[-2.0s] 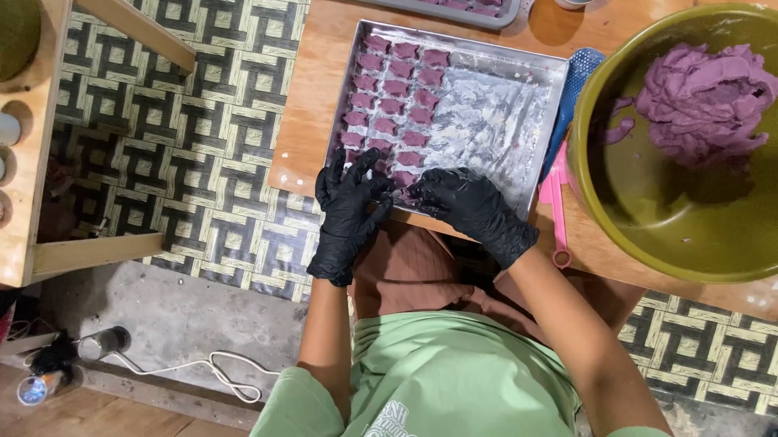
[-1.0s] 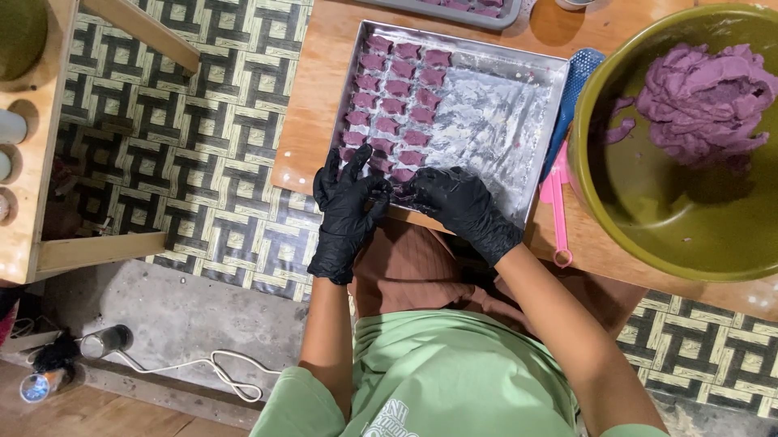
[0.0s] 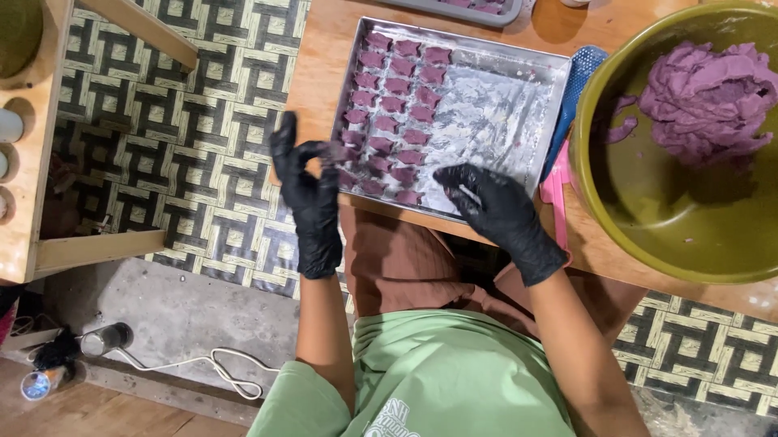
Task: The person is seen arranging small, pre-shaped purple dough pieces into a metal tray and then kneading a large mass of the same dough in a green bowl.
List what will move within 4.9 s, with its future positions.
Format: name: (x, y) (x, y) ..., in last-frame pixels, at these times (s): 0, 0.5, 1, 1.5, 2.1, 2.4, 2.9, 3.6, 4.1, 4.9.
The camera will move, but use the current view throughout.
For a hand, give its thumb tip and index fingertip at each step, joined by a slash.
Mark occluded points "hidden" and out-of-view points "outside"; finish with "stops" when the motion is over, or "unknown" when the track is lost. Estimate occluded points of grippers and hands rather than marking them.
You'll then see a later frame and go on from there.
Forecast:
large purple dough mass: (708, 102) (708, 102) (708, 102) (691, 103) (687, 122) (681, 121) (696, 114) (685, 120) (654, 121) (656, 117)
small metal cookie cutter: (340, 153) (421, 161) (465, 160) (499, 159) stops
left hand: (340, 156)/(327, 145) (432, 169)/(419, 146) (501, 184)/(499, 167) (529, 159)/(513, 112) (604, 134)/(604, 68) (598, 132)/(603, 66) (602, 130)/(602, 68) (586, 135)/(593, 68) (593, 128)/(602, 60) (589, 129)/(598, 62)
right hand: (446, 188)/(443, 176) (614, 180)/(642, 113) outside (708, 62)/(715, 47) (599, 115)/(620, 76) (594, 117)/(618, 87) (619, 137)/(616, 100) (761, 80)/(755, 69) (666, 85)/(679, 73) (681, 69)/(685, 63)

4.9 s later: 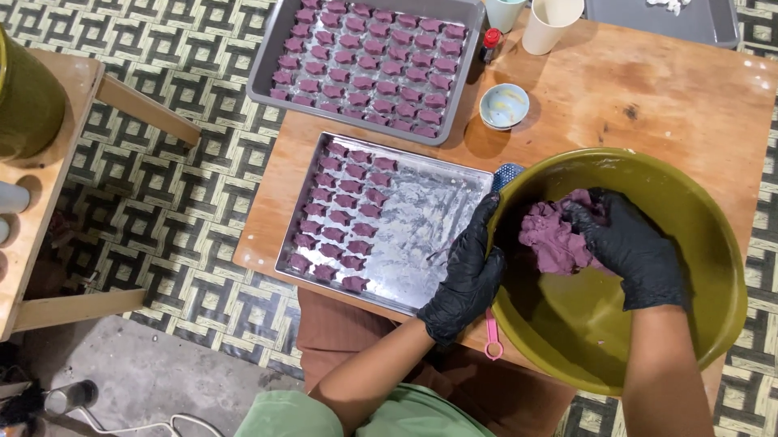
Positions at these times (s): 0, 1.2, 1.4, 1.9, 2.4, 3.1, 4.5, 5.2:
large purple dough mass: (566, 233) (559, 251) (558, 261) (570, 282) (570, 279) (568, 276) (573, 263) (578, 246)
right hand: (569, 204)/(583, 192) (560, 204)/(559, 199) (514, 239)/(516, 217) (519, 257)/(524, 242) (498, 271)/(502, 227) (522, 241)/(524, 233) (574, 336)/(583, 300) (528, 243)/(548, 200)

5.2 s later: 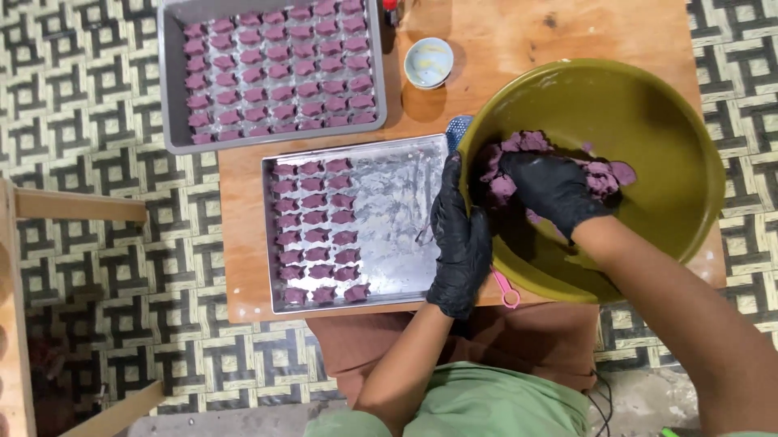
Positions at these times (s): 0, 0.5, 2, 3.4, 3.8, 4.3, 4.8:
large purple dough mass: (547, 176) (552, 190) (536, 175) (533, 179) (542, 214) (522, 209) (542, 199)
left hand: (478, 209)/(456, 160) (468, 212)/(452, 162) (467, 206)/(451, 166) (471, 211)/(429, 162) (474, 208)/(428, 172) (473, 208)/(431, 170) (473, 206)/(435, 170)
right hand: (501, 192)/(503, 143) (550, 137)/(544, 122) (540, 158)/(517, 148) (473, 198)/(479, 169) (535, 224)/(534, 219) (499, 193)/(488, 172) (630, 134)/(626, 152)

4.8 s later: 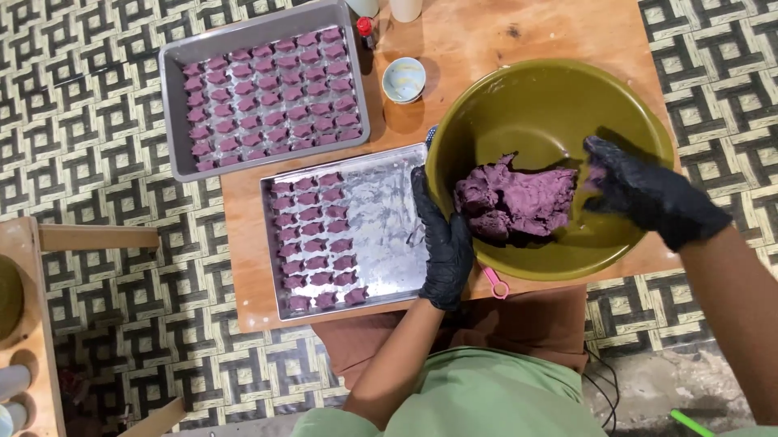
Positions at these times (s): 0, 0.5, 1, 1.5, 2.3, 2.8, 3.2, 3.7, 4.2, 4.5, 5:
large purple dough mass: (515, 200) (508, 184) (517, 191) (515, 183) (497, 196) (520, 208) (502, 193) (498, 192) (505, 187) (493, 199) (526, 217)
right hand: (587, 135)/(586, 151) (450, 209)/(450, 187) (509, 208)/(498, 202) (490, 182)/(477, 159) (449, 143)/(466, 150) (517, 251)/(516, 229) (462, 165)/(470, 168) (479, 194)/(471, 155) (507, 133)/(519, 126) (451, 153)/(464, 156) (560, 260)/(546, 222)

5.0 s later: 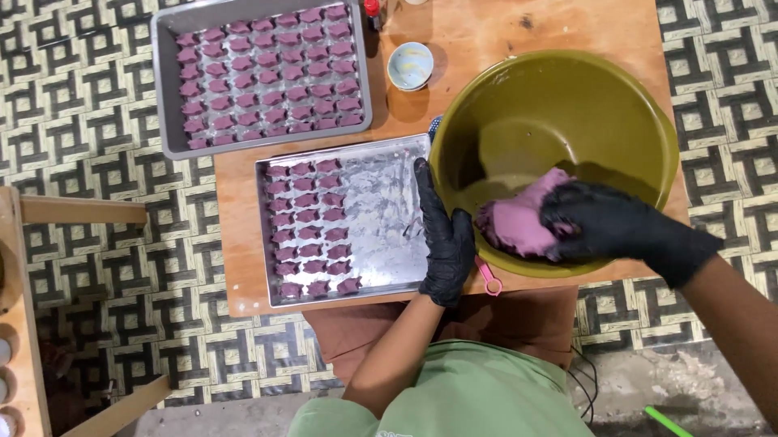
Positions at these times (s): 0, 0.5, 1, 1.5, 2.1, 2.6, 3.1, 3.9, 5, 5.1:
large purple dough mass: (525, 216) (517, 202) (522, 196) (507, 202) (551, 198) (538, 184) (533, 177) (543, 171) (546, 157) (544, 160)
right hand: (556, 261)/(545, 222) (516, 191)/(511, 176) (547, 188)/(538, 151) (455, 161)/(478, 157) (538, 234)/(551, 219) (536, 166)/(537, 158) (532, 156)/(532, 147) (486, 180)/(482, 156) (538, 195)/(542, 156) (536, 189)/(540, 156)

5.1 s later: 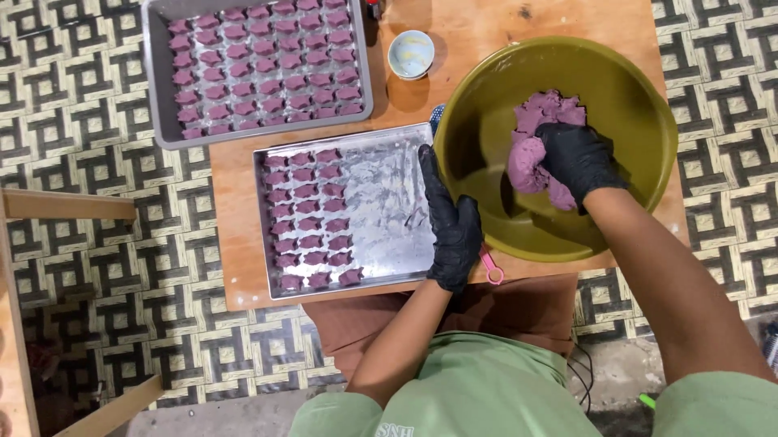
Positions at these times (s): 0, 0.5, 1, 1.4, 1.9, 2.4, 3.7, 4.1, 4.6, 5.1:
large purple dough mass: (545, 148) (559, 150) (553, 158) (561, 170) (541, 168) (540, 167) (541, 169) (527, 170) (541, 165) (526, 173)
right hand: (536, 177)/(541, 144) (578, 142)/(578, 93) (484, 155)/(489, 150) (554, 194)/(552, 162) (535, 174)/(539, 140) (539, 188)/(542, 141) (559, 205)/(543, 168) (522, 155)/(522, 139) (558, 162)/(554, 115) (498, 119)/(523, 121)

